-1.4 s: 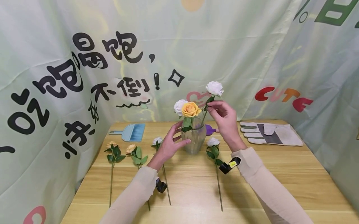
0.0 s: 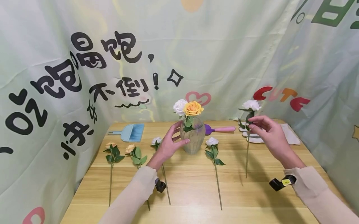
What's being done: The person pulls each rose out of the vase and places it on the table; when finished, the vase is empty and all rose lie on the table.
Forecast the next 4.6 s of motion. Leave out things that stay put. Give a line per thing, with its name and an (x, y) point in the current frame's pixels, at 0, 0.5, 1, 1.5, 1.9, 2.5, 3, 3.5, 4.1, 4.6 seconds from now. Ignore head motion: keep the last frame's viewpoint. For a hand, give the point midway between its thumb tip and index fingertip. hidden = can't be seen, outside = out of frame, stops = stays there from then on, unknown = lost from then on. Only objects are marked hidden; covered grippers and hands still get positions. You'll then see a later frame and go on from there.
white rose: (249, 121) (236, 149) (232, 157) stops
yellow rose: (191, 121) (191, 121) (191, 121) (191, 121) (191, 121) (191, 121) (191, 122) (193, 117) (224, 93) (268, 86)
right hand: (252, 124) (240, 147) (235, 155) (236, 153) (242, 137) (216, 120) (196, 123) (198, 119) (228, 87) (274, 82)

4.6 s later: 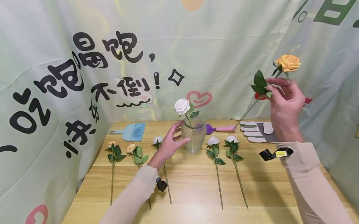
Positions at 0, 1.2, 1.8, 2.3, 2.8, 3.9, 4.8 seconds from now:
yellow rose: (268, 85) (261, 158) (258, 164) stops
white rose: (187, 117) (187, 117) (187, 117) (187, 117) (187, 117) (189, 123) (226, 89)
right hand: (274, 82) (265, 156) (264, 158) (271, 127) (235, 104) (190, 120) (231, 80)

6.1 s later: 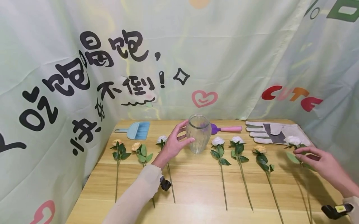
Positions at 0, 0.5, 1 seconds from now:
white rose: (300, 159) (289, 168) (290, 169)
right hand: (298, 155) (291, 164) (292, 166)

